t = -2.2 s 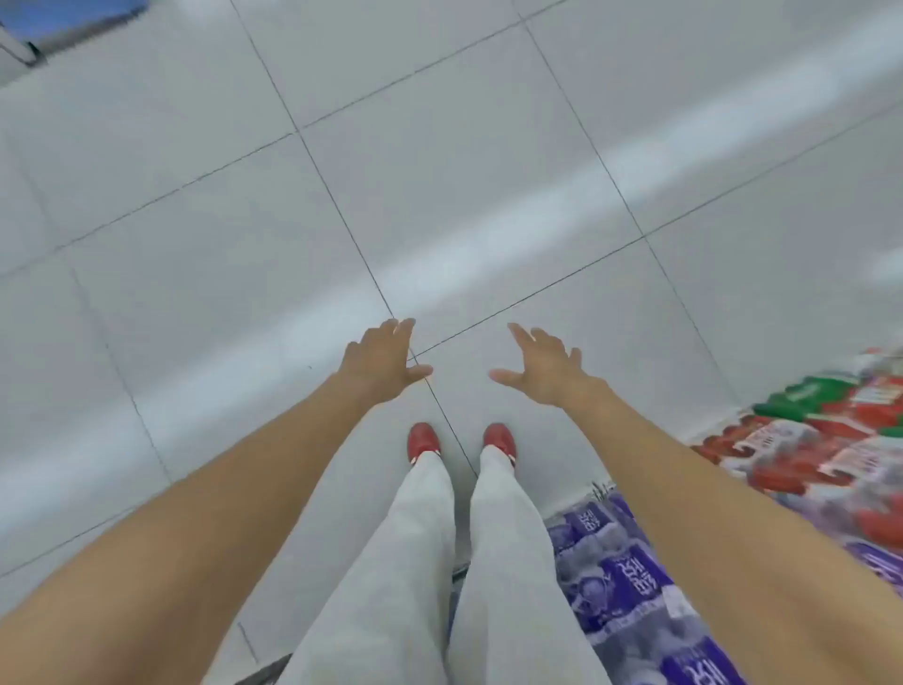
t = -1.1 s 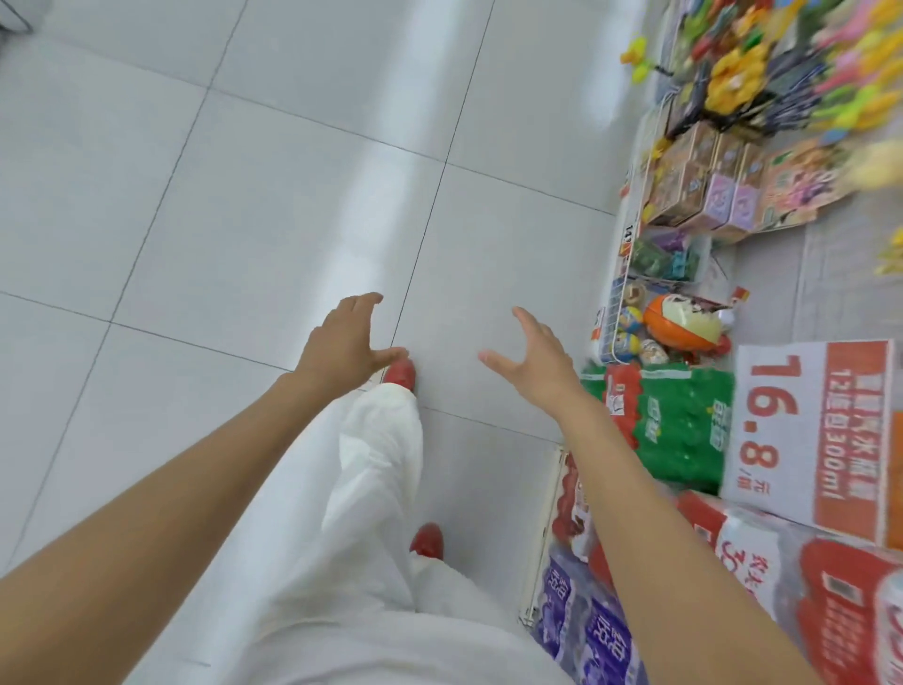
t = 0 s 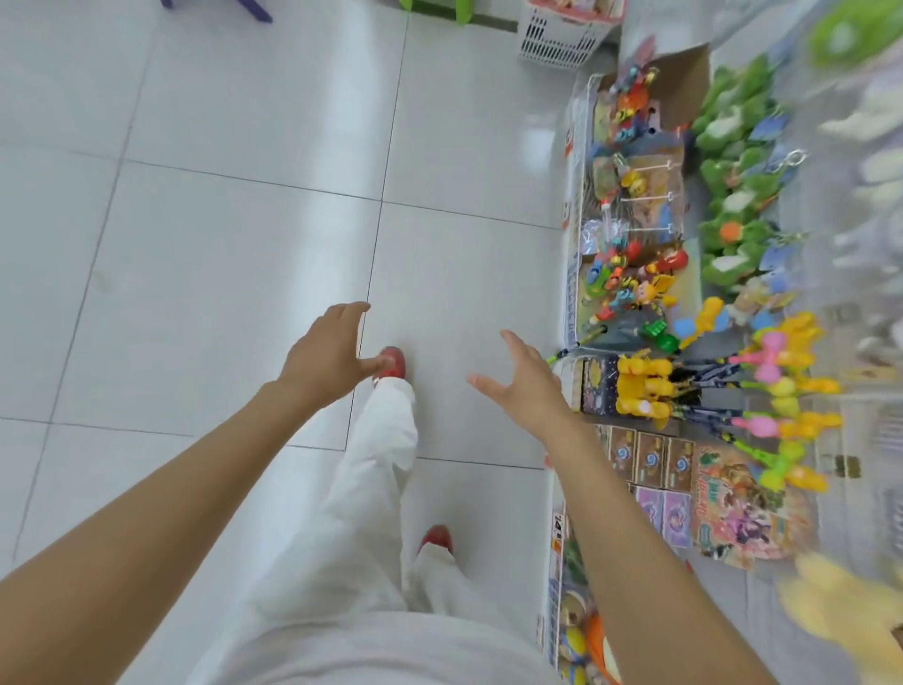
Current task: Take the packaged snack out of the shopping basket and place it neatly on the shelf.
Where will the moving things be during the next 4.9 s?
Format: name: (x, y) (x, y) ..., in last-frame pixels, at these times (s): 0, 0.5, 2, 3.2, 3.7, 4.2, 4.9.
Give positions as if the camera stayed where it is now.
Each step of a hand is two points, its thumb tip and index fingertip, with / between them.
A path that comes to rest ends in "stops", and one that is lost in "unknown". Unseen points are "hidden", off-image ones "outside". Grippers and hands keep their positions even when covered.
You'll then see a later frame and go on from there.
left hand: (392, 358)/(364, 304) (426, 56)/(405, 24) outside outside outside outside outside
right hand: (468, 372)/(505, 330) (485, 85)/(518, 78) outside outside/(601, 2) outside outside outside

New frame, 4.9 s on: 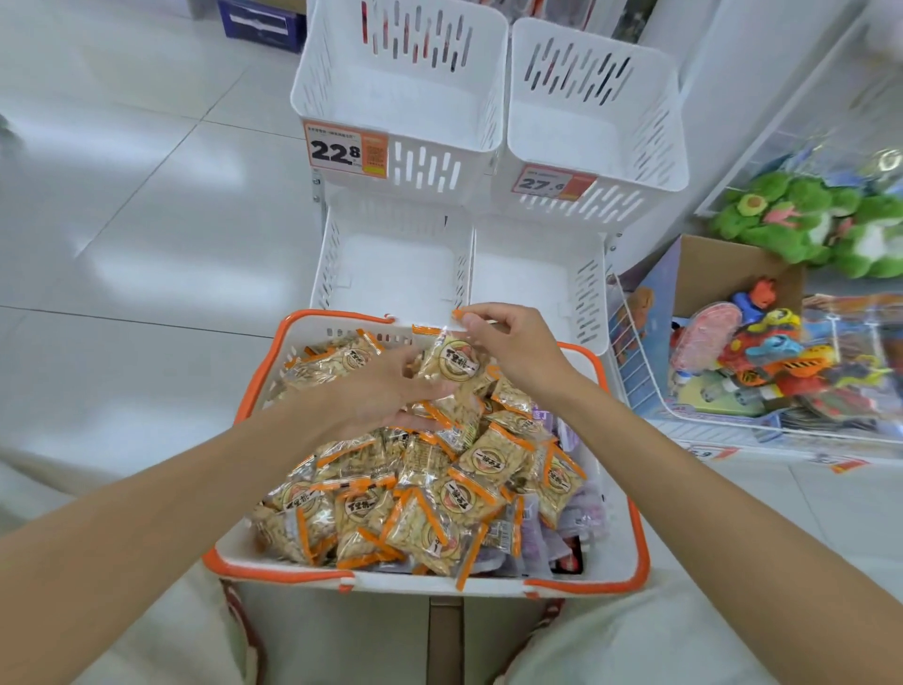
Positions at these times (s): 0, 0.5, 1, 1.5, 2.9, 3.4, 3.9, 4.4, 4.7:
orange-edged snack packets: (449, 367) (417, 369) (426, 323) (398, 192) (328, 119) stops
orange-edged snack packets: hidden hidden hidden hidden hidden hidden (425, 353) (479, 347) (468, 352)
left hand: (459, 390)/(452, 353) (421, 382)/(383, 354) (426, 309)/(446, 322) (416, 244)/(410, 181) (353, 131)/(300, 30) (379, 174)/(346, 97) (417, 353)/(400, 318) (478, 354)/(451, 334) (482, 359)/(466, 353)
right hand: (468, 313)/(453, 312) (488, 445)/(504, 414) (424, 317)/(451, 347) (401, 189)/(395, 200) (333, 132)/(331, 126) (413, 170)/(412, 141) (441, 450)/(452, 384) (491, 339)/(490, 327) (498, 377)/(498, 371)

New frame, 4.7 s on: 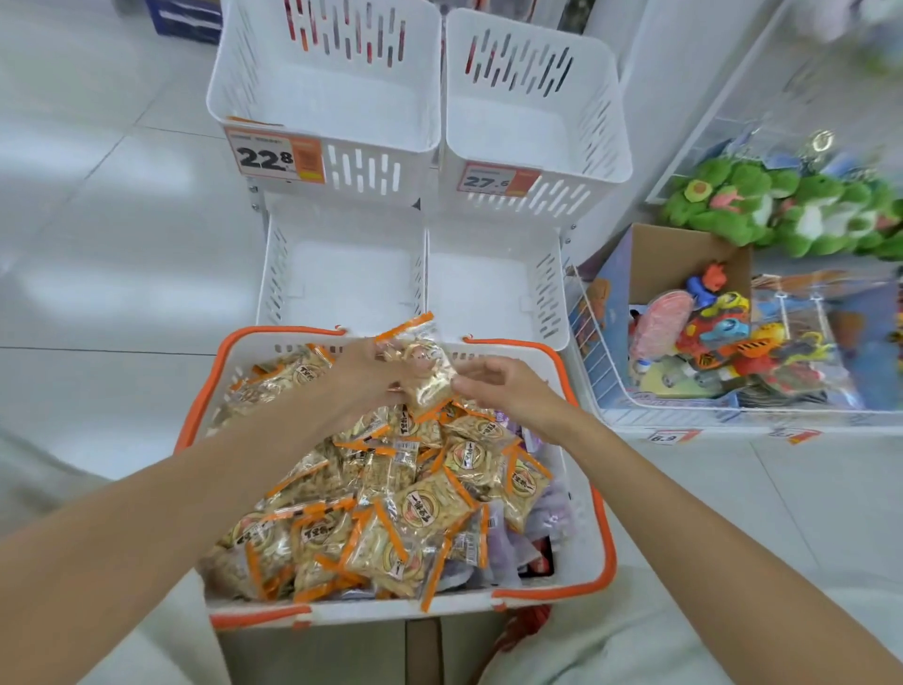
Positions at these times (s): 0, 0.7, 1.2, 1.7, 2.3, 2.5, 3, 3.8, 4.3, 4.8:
orange-edged snack packets: (419, 362) (409, 392) (380, 373) (381, 315) (335, 197) (311, 131) (268, 117) (274, 111) (265, 108) (277, 106)
left hand: (433, 368)/(419, 362) (408, 342)/(426, 373) (387, 350)/(375, 354) (401, 358)/(381, 305) (352, 250)/(338, 183) (320, 169)/(302, 110) (234, 70)/(223, 57) (228, 73)/(230, 75) (227, 72)/(226, 80) (299, 169)/(289, 169)
right hand: (452, 386)/(453, 378) (438, 386)/(422, 378) (462, 414)/(470, 411) (403, 274)/(404, 282) (329, 176)/(328, 168) (308, 112)/(312, 100) (268, 108)/(273, 98) (262, 128)/(272, 100) (258, 122)/(268, 107) (353, 156)/(348, 135)

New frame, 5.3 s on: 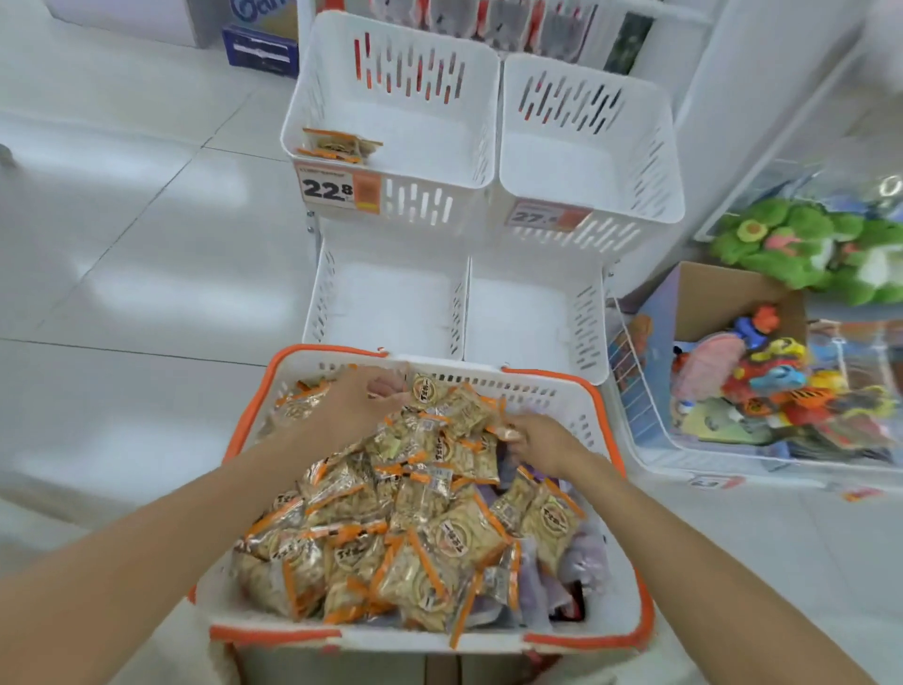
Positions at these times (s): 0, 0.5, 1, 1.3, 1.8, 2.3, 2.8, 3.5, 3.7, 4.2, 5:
orange-edged snack packets: (423, 391) (456, 412) (444, 405) (456, 411) (406, 395) (422, 303) (414, 66) (341, 124) (342, 120) stops
left hand: (409, 395)/(406, 394) (473, 434)/(451, 401) (460, 419)/(422, 376) (467, 421)/(451, 389) (414, 396)/(377, 363) (447, 352)/(417, 302) (357, 105)/(311, 37) (311, 82)/(311, 86) (311, 82)/(311, 89) (308, 78)/(310, 84) (298, 103)/(278, 95)
right hand: (509, 448)/(499, 421) (514, 452)/(518, 405) (535, 432)/(537, 431) (470, 386)/(474, 359) (485, 491)/(482, 477) (421, 309)/(430, 290) (408, 82)/(426, 63) (341, 128)/(340, 118) (342, 124)/(353, 103) (355, 140)/(365, 135) (364, 128)/(384, 96)

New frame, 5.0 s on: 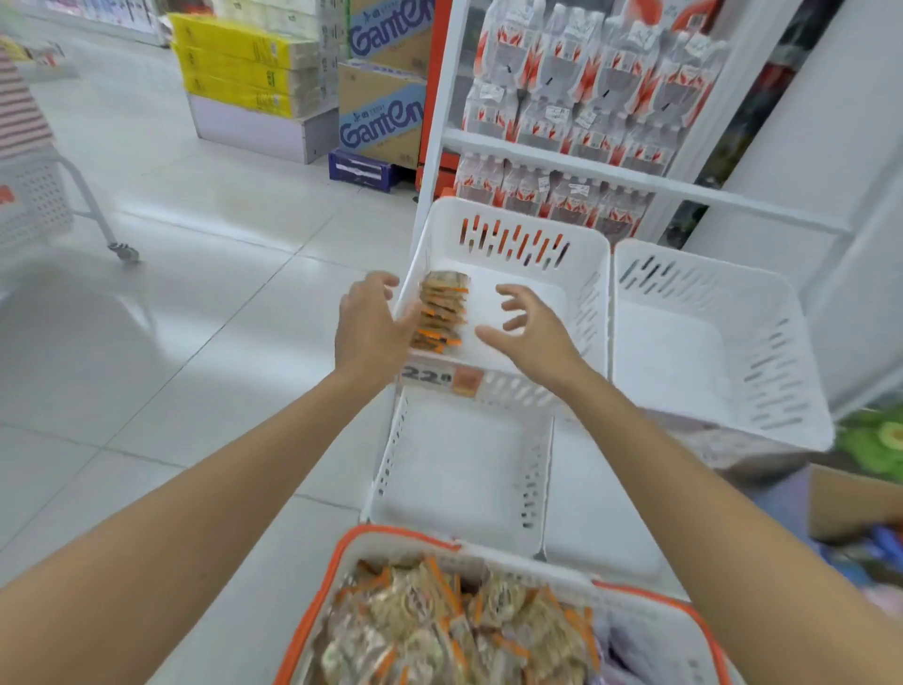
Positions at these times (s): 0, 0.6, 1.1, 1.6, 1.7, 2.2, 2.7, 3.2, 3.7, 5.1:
orange-edged snack packets: hidden (397, 629) (402, 629) (340, 549) (322, 553) (376, 555) (321, 575) (408, 609) (380, 588) (482, 239)
left hand: (414, 299)/(394, 286) (396, 581)/(388, 560) (400, 602)/(401, 584) (348, 582)/(353, 563) (332, 582)/(339, 560) (391, 574)/(396, 553) (337, 603)/(340, 564) (418, 639)/(410, 580) (396, 607)/(380, 568) (431, 247)/(423, 234)
right hand: (477, 326)/(497, 289) outside/(430, 601) (435, 673)/(423, 650) (423, 636)/(402, 573) outside/(367, 630) (453, 582)/(437, 589) (415, 683)/(372, 664) (444, 587)/(453, 563) (487, 666)/(481, 666) (472, 254)/(484, 225)

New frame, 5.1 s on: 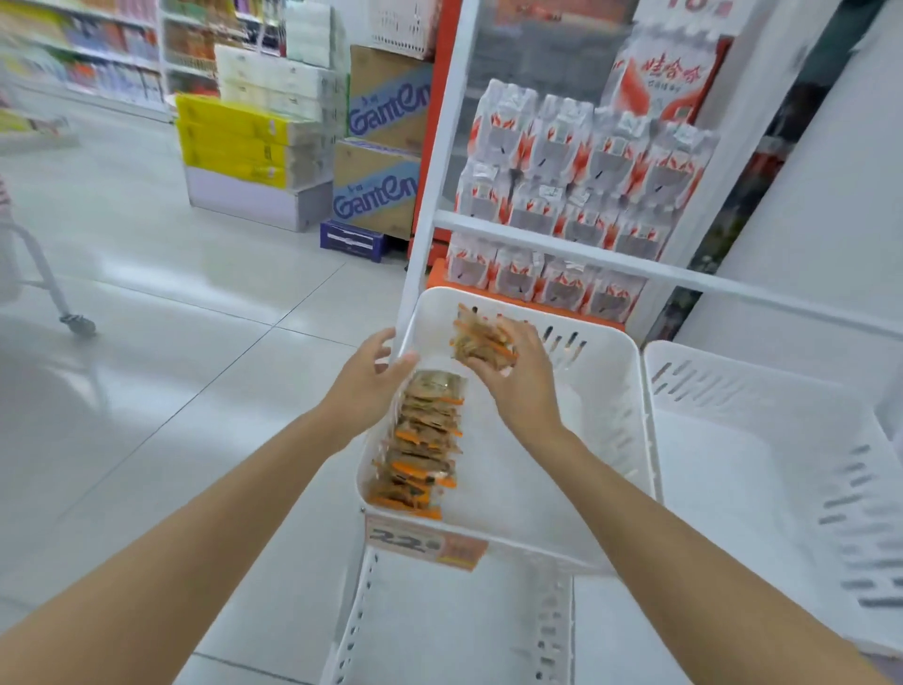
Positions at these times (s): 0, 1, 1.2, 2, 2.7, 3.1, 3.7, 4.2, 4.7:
orange-edged snack packets: (483, 340) (437, 375) (437, 377) (440, 360) (449, 366) stops
left hand: (417, 352)/(408, 332) (401, 361)/(409, 350) (400, 362)/(411, 355) (399, 360)/(403, 352) (402, 360)/(394, 347) (463, 551)/(452, 528) outside outside outside
right hand: (470, 358)/(484, 323) (436, 381)/(437, 353) (440, 374)/(443, 347) (450, 373)/(460, 339) (439, 385)/(478, 318) (529, 566)/(536, 495) outside outside outside

